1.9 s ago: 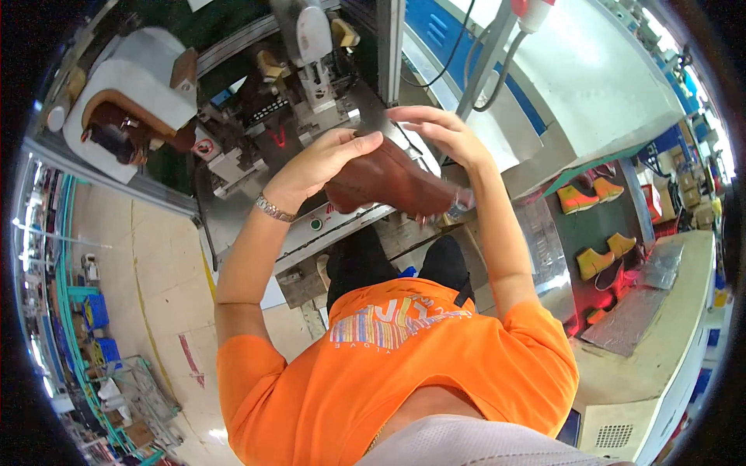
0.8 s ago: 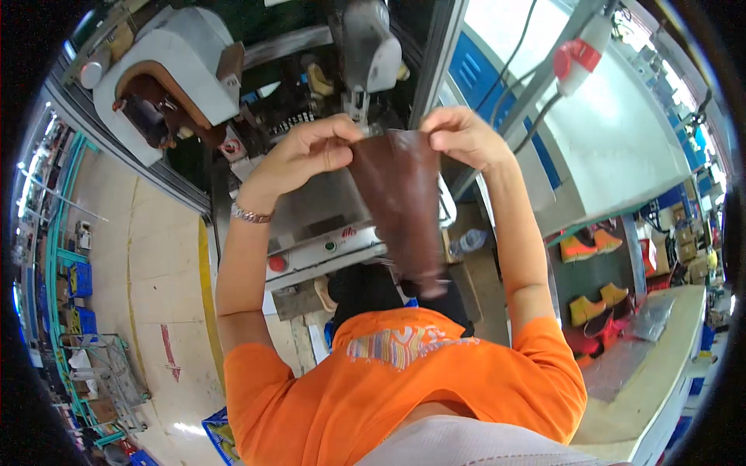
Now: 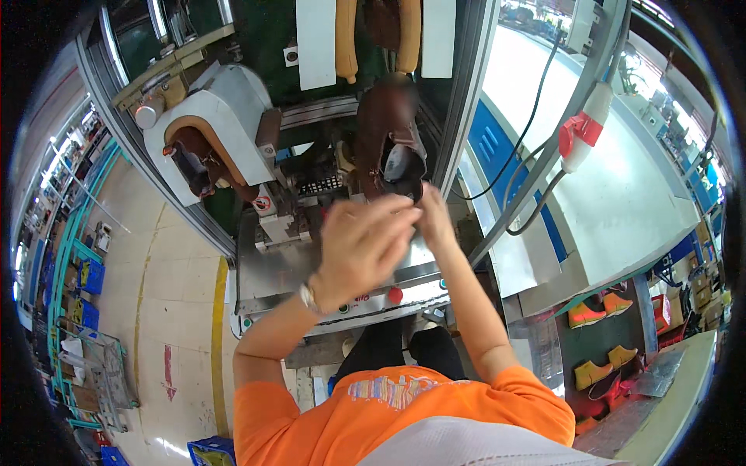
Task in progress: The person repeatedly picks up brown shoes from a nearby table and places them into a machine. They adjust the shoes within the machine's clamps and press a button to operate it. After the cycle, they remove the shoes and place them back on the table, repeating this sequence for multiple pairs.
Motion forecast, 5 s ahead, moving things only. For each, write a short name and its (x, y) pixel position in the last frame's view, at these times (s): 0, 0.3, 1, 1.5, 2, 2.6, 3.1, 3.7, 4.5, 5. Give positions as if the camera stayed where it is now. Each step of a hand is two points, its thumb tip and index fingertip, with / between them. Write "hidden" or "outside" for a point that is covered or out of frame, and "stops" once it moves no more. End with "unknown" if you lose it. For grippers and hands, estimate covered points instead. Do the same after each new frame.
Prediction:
brown leather boot upper: (390, 137) (385, 147) (384, 140) (389, 142) (383, 124) stops
brown leather boot upper: (204, 165) (204, 165) (204, 165) (204, 165) (204, 165) (204, 165) (204, 165) (206, 150) (219, 148) (220, 147)
left hand: (396, 215)/(399, 191) (417, 224)/(413, 189) (399, 230)/(408, 198) (385, 244)/(391, 216) (194, 205)/(179, 196) (177, 156)/(171, 156) (224, 200)/(201, 183) (216, 194)/(213, 173) (223, 203)/(220, 176) (225, 209)/(221, 179)
right hand: (424, 180)/(412, 179) (410, 190)/(391, 186) (398, 188)/(387, 185) (405, 198)/(401, 193) (445, 279)/(466, 260) (454, 265)/(468, 246) (301, 212)/(296, 208) (259, 194)/(253, 198) (273, 186)/(271, 192) (270, 188)/(269, 193)

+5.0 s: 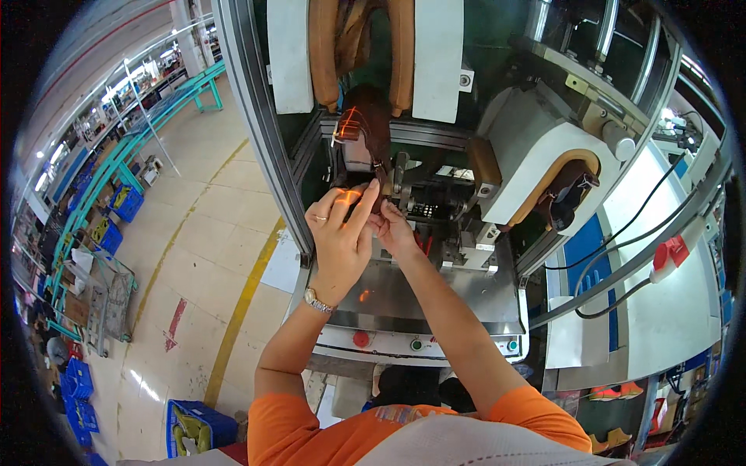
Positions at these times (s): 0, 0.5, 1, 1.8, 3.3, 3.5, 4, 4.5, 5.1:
brown leather boot upper: (362, 142) (366, 166) stops
brown leather boot upper: hidden hidden (620, 455) (620, 455) (620, 455) (620, 455) (613, 457) (594, 465) (585, 460)
left hand: (361, 219)/(374, 185) (295, 311)/(278, 298) (276, 303)/(264, 290) (349, 332)/(345, 324) (634, 373)/(640, 372) (632, 372)/(637, 372) (631, 376)/(638, 375) (626, 392)/(636, 386) (466, 370)/(471, 365)
right hand: (385, 201)/(383, 206) (415, 264)/(410, 256) (457, 357)/(456, 352) (520, 448)/(525, 446) outside (601, 461)/(604, 463) (608, 464)/outside outside (591, 326)/(594, 317)

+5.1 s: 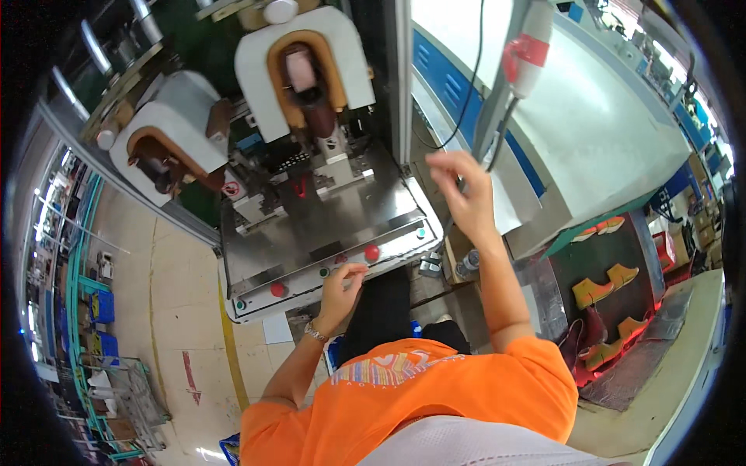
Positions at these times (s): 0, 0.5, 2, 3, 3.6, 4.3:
brown leather boot upper: (309, 91) (309, 91) (434, 213) hidden (614, 231) (614, 231)
left hand: (363, 276)/(366, 268) (347, 252)/(350, 244) (460, 262)/(441, 233) (361, 301)/(363, 294) (268, 306)/(272, 304) (225, 262)/(232, 257)
right hand: (440, 172)/(435, 161) (324, 63)/(321, 49) (440, 262)/(447, 232) (600, 276)/(607, 275) (475, 261)/(473, 256) (290, 203)/(285, 201)

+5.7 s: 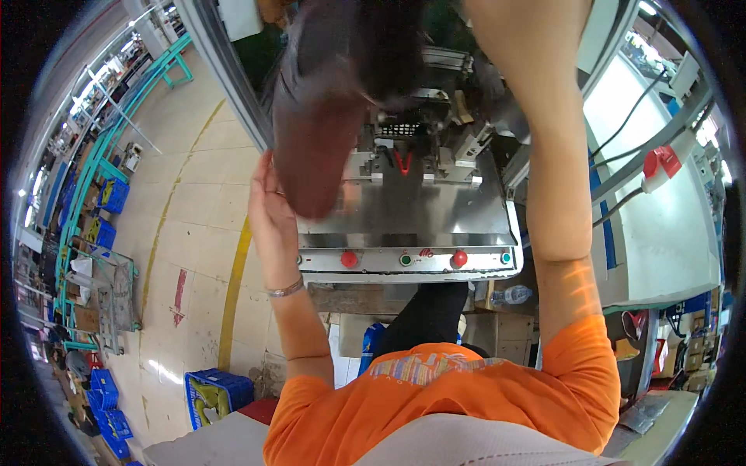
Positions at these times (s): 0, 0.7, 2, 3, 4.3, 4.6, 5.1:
brown leather boot upper: (332, 105) (549, 342) (614, 330) stops
brown leather boot upper: hidden hidden (594, 385) (392, 230) (362, 246) (368, 242) (386, 232)
left hand: (258, 180)/(277, 154) (533, 335)/(542, 319) (461, 302)/(466, 295) (379, 235)/(378, 229) (274, 251)/(274, 253) (277, 246)/(277, 248) (349, 201)/(358, 193)
right hand: outside (612, 347)/(615, 344) (601, 395)/(600, 399) (515, 249)/(523, 245) (489, 242)/(492, 240) (380, 221)/(379, 223) (407, 218)/(382, 203)

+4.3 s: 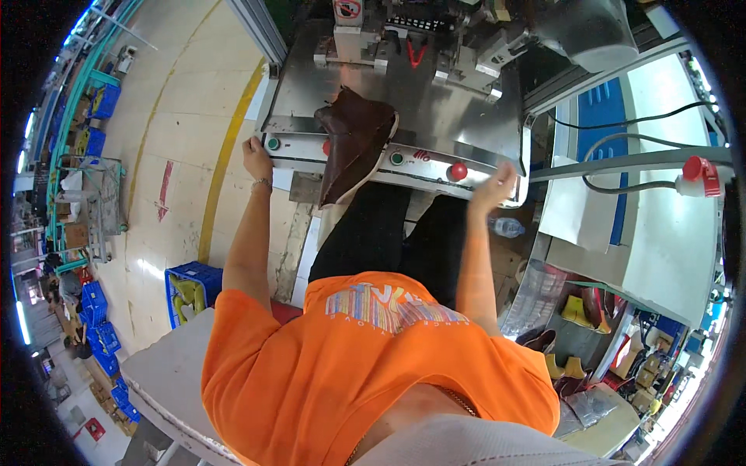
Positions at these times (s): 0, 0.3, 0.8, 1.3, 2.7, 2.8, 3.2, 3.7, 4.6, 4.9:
brown leather boot upper: (353, 137) (360, 134) (377, 123) (330, 31) outside outside outside outside outside outside
left hand: (254, 136)/(255, 139) (258, 131)/(259, 133) (335, 80)/(349, 73) outside outside outside outside outside outside outside
right hand: (494, 165)/(498, 163) (375, 113)/(375, 115) (401, 108)/(374, 87) outside outside outside outside outside stops

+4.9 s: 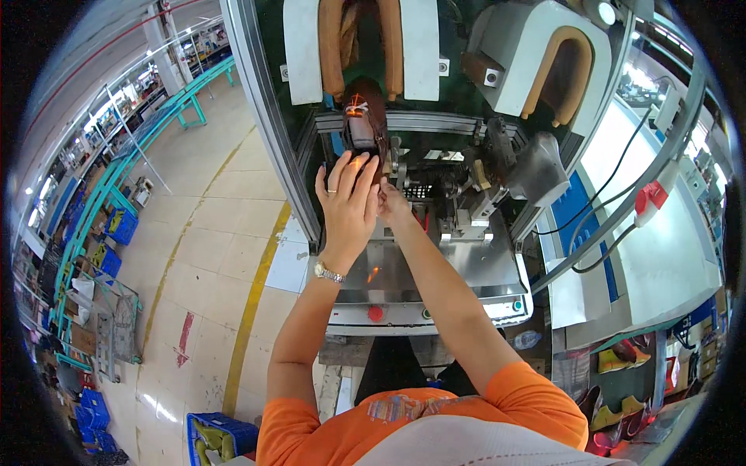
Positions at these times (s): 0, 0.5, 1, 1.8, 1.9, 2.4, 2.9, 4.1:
brown leather boot upper: (589, 404) (589, 404) (589, 404) (594, 371) (575, 352) (519, 300) (526, 260) (526, 173)
brown leather boot upper: (366, 126) (353, 140) stops
left hand: (372, 186)/(373, 165) (307, 304)/(288, 293) (298, 300)/(297, 300) (368, 314)/(368, 300) (465, 334)/(478, 322) (500, 278)/(513, 269) (512, 239)/(514, 229) (535, 248)/(547, 224)
right hand: (381, 176)/(378, 185) (412, 250)/(406, 245) (546, 362)/(547, 358) (613, 372)/(612, 361) (602, 357)/(600, 344) (561, 305)/(558, 287) (548, 230)/(544, 227) (517, 212)/(502, 208)

